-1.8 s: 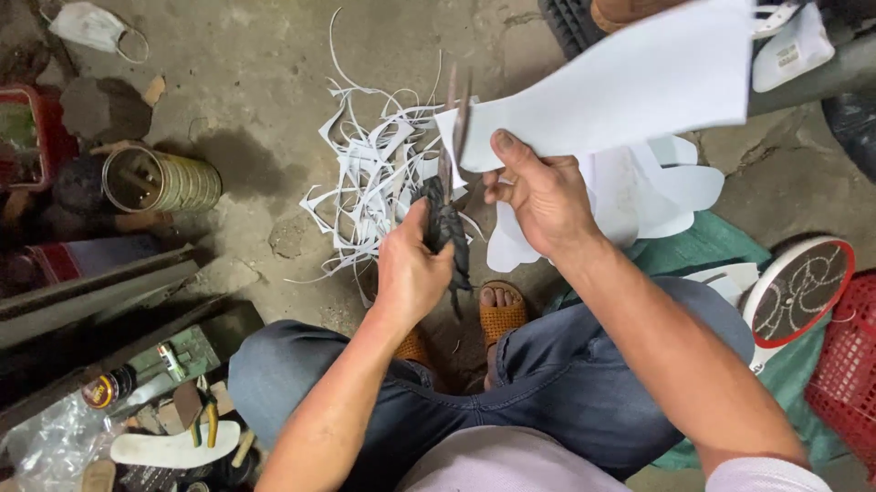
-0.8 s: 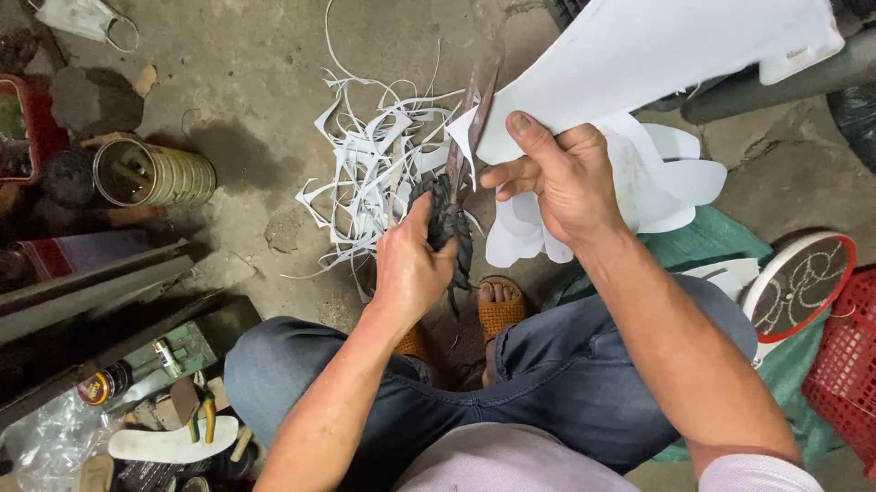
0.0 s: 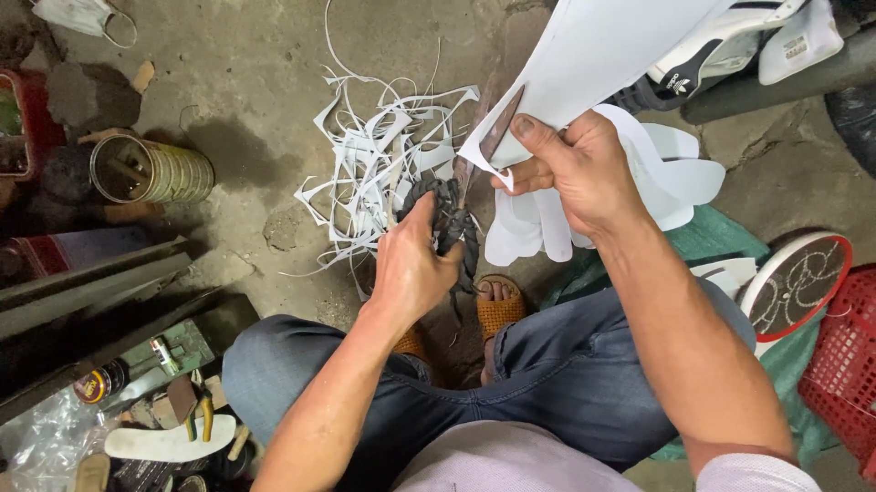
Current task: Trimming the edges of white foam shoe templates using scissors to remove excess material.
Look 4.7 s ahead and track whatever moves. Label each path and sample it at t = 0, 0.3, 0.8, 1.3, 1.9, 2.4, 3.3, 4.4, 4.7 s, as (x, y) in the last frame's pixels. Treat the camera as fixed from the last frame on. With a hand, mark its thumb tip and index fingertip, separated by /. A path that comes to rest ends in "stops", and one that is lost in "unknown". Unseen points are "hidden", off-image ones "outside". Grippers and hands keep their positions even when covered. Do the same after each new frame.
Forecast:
white foam shoe template: (602, 41) (597, 42) (595, 42) (588, 48) (590, 40) (593, 40) (581, 48) (550, 63) (559, 60)
left hand: (455, 253)/(438, 205) (455, 255)/(445, 211) (444, 251)/(449, 219) (451, 254)/(446, 206) (458, 250)/(438, 194) (458, 248)/(439, 196) (450, 248)/(446, 204) (437, 243)/(441, 201) (440, 238)/(448, 207)
right hand: (512, 124)/(512, 137) (521, 127)/(519, 135) (554, 100)/(562, 110) (576, 85)/(582, 111) (570, 88)/(575, 114) (577, 86)/(576, 107) (568, 93)/(575, 118) (535, 118)/(553, 149) (534, 122)/(557, 143)

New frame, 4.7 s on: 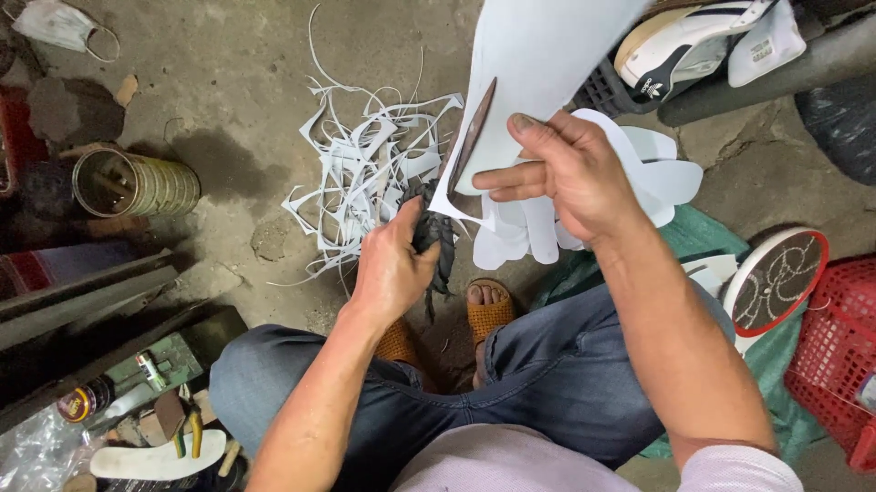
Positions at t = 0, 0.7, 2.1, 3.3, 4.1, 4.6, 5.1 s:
white foam shoe template: (531, 66) (528, 78) (529, 85) (514, 104) (508, 109) (498, 117) (499, 119)
left hand: (425, 242)/(431, 211) (426, 247)/(421, 197) (424, 242)/(413, 248) (416, 244)/(413, 208) (414, 248)/(420, 222) (427, 250)/(415, 215) (435, 252)/(426, 230)
right hand: (510, 126)/(533, 146) (532, 107)/(535, 131) (524, 118)/(538, 165) (514, 122)/(526, 161) (502, 130)/(523, 174) (493, 143)/(483, 165) (498, 143)/(488, 165)

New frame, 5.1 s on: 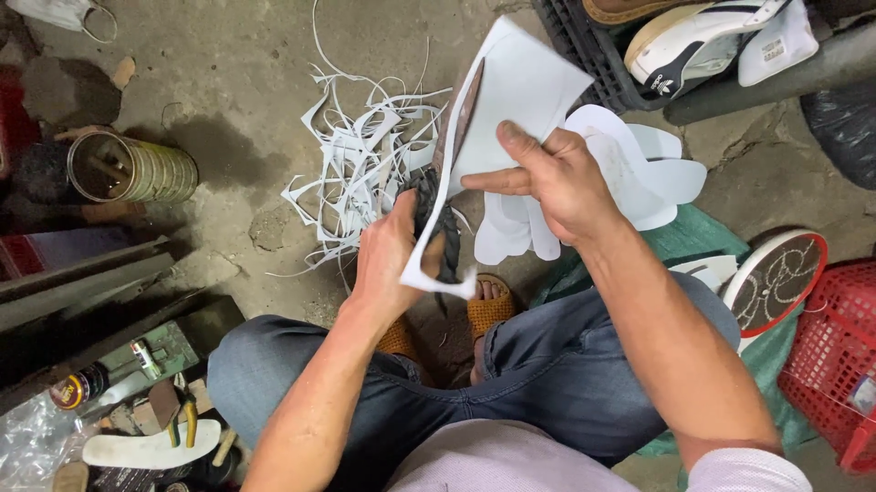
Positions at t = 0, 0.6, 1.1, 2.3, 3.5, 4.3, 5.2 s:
large scissors with black wrapped handles: (441, 184) (435, 180) (440, 179) (442, 175) (450, 191) (461, 198) (463, 201)
white foam shoe template: (509, 112) (496, 122) (497, 138) (499, 154) (509, 171) (544, 173) (550, 183)
left hand: (439, 245)/(430, 223) (435, 241)/(422, 223) (418, 218)/(415, 230) (426, 242)/(420, 205) (432, 243)/(421, 192) (436, 248)/(437, 208) (438, 255)/(435, 209)
right hand: (507, 136)/(496, 159) (526, 108)/(528, 135) (524, 114)/(540, 138) (515, 114)/(522, 145) (522, 135)/(556, 151) (548, 135)/(546, 139) (539, 153)/(551, 122)

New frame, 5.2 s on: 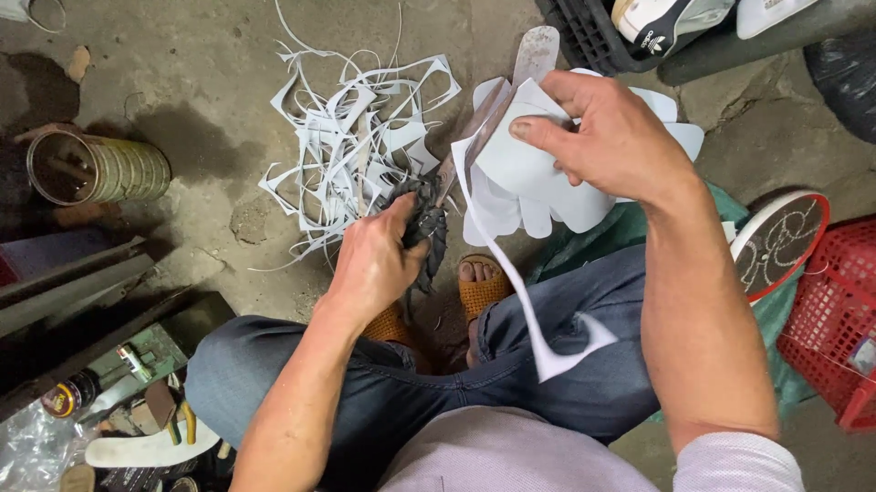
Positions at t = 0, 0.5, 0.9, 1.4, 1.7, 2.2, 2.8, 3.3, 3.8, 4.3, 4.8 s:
large scissors with black wrapped handles: (442, 184) (345, 160) (284, 167) (78, 226) (54, 236) (171, 210) (345, 191) (370, 186) (388, 188) (397, 196) (396, 195)
white foam shoe template: (531, 161) (499, 172) (419, 222) (245, 105) (205, 99) (328, 118) (499, 85) (545, 103) (562, 102) (572, 91) (550, 92)
left hand: (419, 244)/(413, 195) (376, 201)/(373, 186) (351, 213)/(323, 187) (180, 215)/(154, 197) (156, 221)/(130, 209) (238, 232)/(210, 209) (348, 263)/(329, 207) (368, 255)/(352, 199) (386, 254)/(368, 207) (394, 256)/(381, 222) (396, 259)/(380, 208)
right hand: (517, 130)/(530, 93) (502, 115)/(526, 71) (389, 165)/(391, 137) (224, 204)/(246, 192) (210, 170)/(223, 183) (256, 158)/(260, 196) (417, 134)/(403, 144) (452, 153)/(436, 155) (467, 150)/(450, 169) (480, 132)/(484, 198) (461, 134)/(471, 207)

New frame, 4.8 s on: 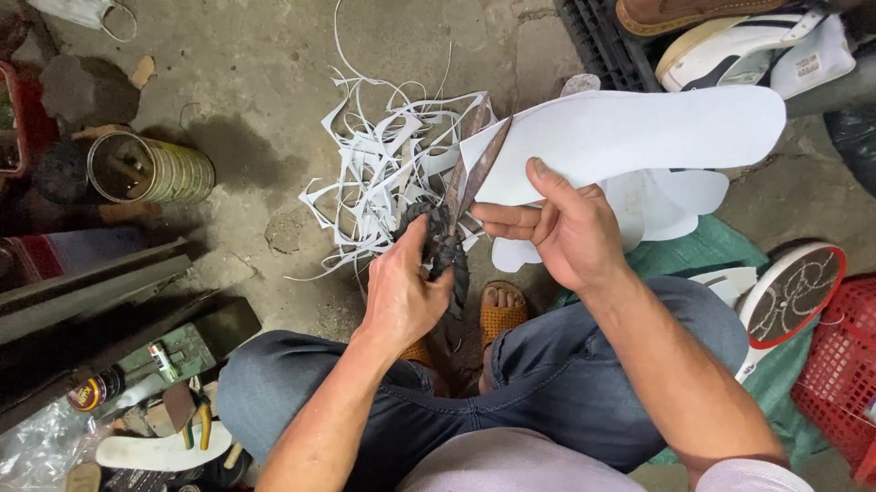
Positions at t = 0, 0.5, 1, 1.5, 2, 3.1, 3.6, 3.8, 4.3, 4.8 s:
white foam shoe template: (624, 134) (645, 120) (627, 115) (632, 108) (621, 112) (600, 135) (602, 139) (581, 149) (577, 151) (560, 153)
right hand: (534, 165)/(537, 232) (546, 161)/(537, 194) (543, 165)/(543, 201) (554, 167)/(548, 195) (540, 183)/(524, 196) (570, 151)/(571, 190) (571, 153)/(560, 178) (549, 168)/(547, 194) (547, 169)/(544, 194) (546, 162)/(554, 196)

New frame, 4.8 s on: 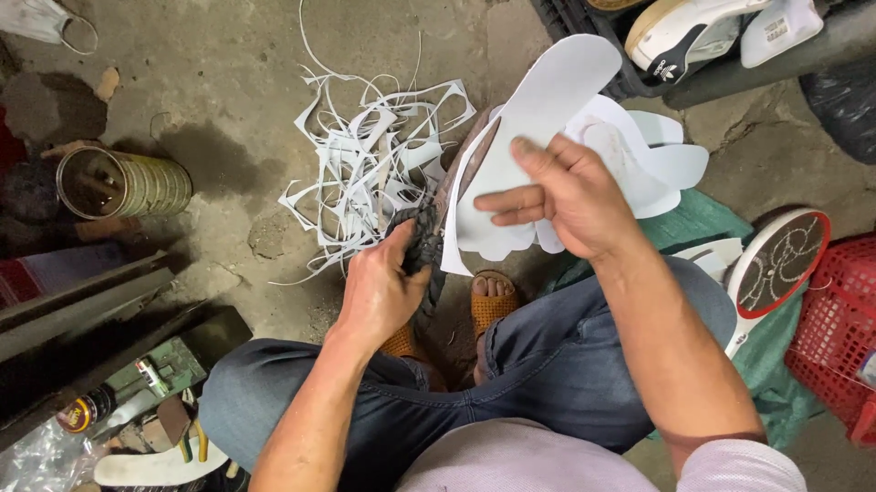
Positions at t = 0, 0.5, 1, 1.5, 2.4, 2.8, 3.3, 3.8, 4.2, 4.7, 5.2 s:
white foam shoe template: (527, 134) (520, 145) (528, 139) (507, 149) (500, 155) (495, 157) (499, 158) (498, 160) (494, 164) (491, 166) (486, 171)
right hand: (513, 144)/(525, 179) (536, 126)/(547, 174) (542, 123)/(551, 174) (514, 138)/(529, 189) (507, 156)/(508, 197) (496, 165)/(495, 203) (525, 134)/(530, 170) (518, 139)/(518, 173) (511, 146)/(504, 174) (511, 153)/(494, 167) (499, 163)/(481, 166)

